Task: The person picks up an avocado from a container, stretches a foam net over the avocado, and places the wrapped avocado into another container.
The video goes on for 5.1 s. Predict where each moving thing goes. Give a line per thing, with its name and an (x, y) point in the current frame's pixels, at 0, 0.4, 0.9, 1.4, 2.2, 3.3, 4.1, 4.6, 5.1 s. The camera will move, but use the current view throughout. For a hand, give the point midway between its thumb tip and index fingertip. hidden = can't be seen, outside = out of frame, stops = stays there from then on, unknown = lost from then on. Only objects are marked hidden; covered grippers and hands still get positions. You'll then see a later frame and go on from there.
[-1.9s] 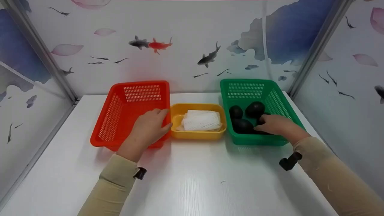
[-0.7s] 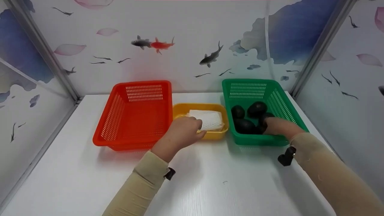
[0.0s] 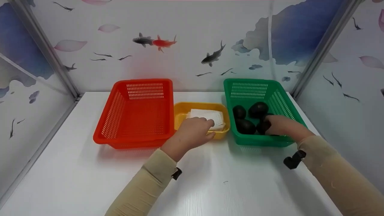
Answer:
dark avocado: (265, 124) (263, 122) (256, 116) (242, 122) (223, 129) (213, 138) (207, 149) (209, 152) (209, 152)
left hand: (216, 132) (218, 135) (216, 133) (223, 131) (221, 129) (214, 139) (209, 148) stops
right hand: (265, 131) (264, 125) (258, 118) (244, 124) (226, 130) (217, 139) (211, 150) stops

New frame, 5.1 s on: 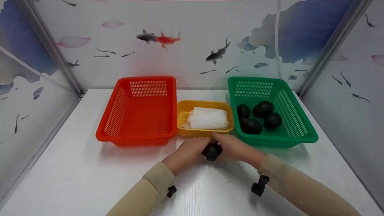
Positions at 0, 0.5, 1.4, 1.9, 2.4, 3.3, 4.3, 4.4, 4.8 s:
white foam net sleeve: (208, 122) (208, 122) (208, 122) (208, 122) (208, 122) (208, 122) (212, 118) (212, 116) (211, 113)
left hand: (213, 148) (211, 147) (213, 147) (211, 146) (210, 136) (211, 122) (207, 117) stops
right hand: (215, 152) (215, 149) (214, 149) (215, 145) (217, 139) (220, 128) (221, 124) (222, 123) (227, 120)

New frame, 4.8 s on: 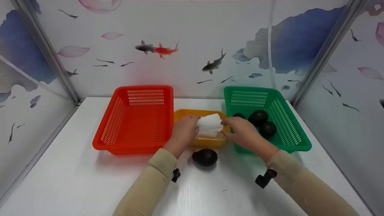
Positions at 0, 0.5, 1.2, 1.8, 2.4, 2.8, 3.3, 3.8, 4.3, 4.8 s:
dark avocado: (205, 157) (205, 157) (205, 157) (205, 157) (205, 157) (205, 157) (205, 158) (208, 159) (218, 154) (222, 150)
white foam net sleeve: (208, 122) (208, 124) (205, 135) (202, 140) (197, 139) (197, 141) (194, 142) (193, 141) (190, 144) (191, 148)
left hand: (203, 124) (203, 127) (201, 138) (195, 144) (192, 144) (190, 144) (185, 147) (185, 147) (182, 147) (181, 151)
right hand: (223, 129) (224, 130) (221, 137) (219, 140) (216, 148) (208, 155) (207, 158) (212, 159) (221, 155) (227, 152)

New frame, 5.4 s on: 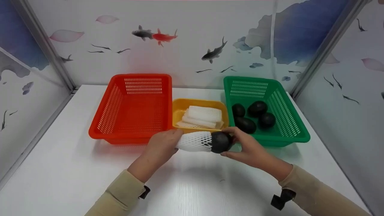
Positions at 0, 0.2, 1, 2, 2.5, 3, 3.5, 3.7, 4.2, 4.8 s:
dark avocado: (217, 142) (215, 142) (209, 141) (204, 141) stops
white foam net sleeve: (194, 142) (196, 142) (200, 143) (201, 142) (202, 141) (205, 140) stops
left hand: (185, 143) (186, 143) (191, 144) (194, 143) (196, 141) (199, 139) (203, 140) stops
right hand: (224, 143) (222, 143) (217, 143) (217, 142) (218, 142) (218, 142) (217, 142) (216, 142) (214, 142) (218, 139)

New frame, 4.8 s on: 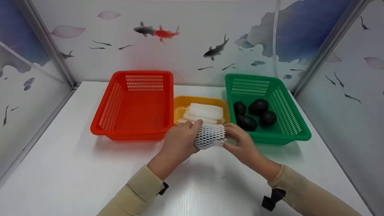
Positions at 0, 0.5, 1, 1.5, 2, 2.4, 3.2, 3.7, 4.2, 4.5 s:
dark avocado: (206, 136) (206, 136) (207, 131) (211, 126) (209, 124) (209, 125) (206, 123) stops
white foam net sleeve: (209, 136) (210, 136) (210, 131) (211, 126) (211, 125) (209, 127) (206, 124) (208, 122) stops
left hand: (206, 135) (206, 136) (204, 130) (203, 126) (207, 124) (208, 126) (205, 125) (199, 122) (202, 124) (202, 124)
right hand: (220, 136) (216, 132) (220, 131) (225, 130) (221, 132) (216, 134) (216, 129) (222, 126) (225, 125) (221, 125)

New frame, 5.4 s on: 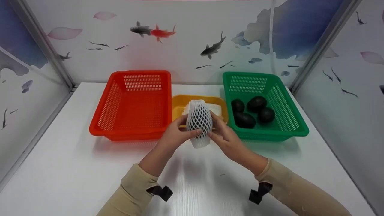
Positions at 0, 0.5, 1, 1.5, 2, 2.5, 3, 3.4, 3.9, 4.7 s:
dark avocado: (199, 121) (176, 105) (161, 93) (158, 88) (154, 88) (152, 89) (154, 88) (156, 101) (158, 106) (159, 105)
white foam net sleeve: (199, 123) (176, 106) (161, 94) (158, 88) (154, 88) (152, 89) (154, 88) (156, 101) (158, 106) (159, 105)
red plastic basket: (134, 104) (134, 104) (134, 104) (135, 104) (134, 111) stops
left hand: (199, 122) (178, 106) (163, 95) (160, 88) (158, 88) (155, 89) (158, 89) (163, 101) (163, 103) (160, 101)
right hand: (209, 121) (196, 124) (167, 135) (161, 133) (161, 144) (164, 149) stops

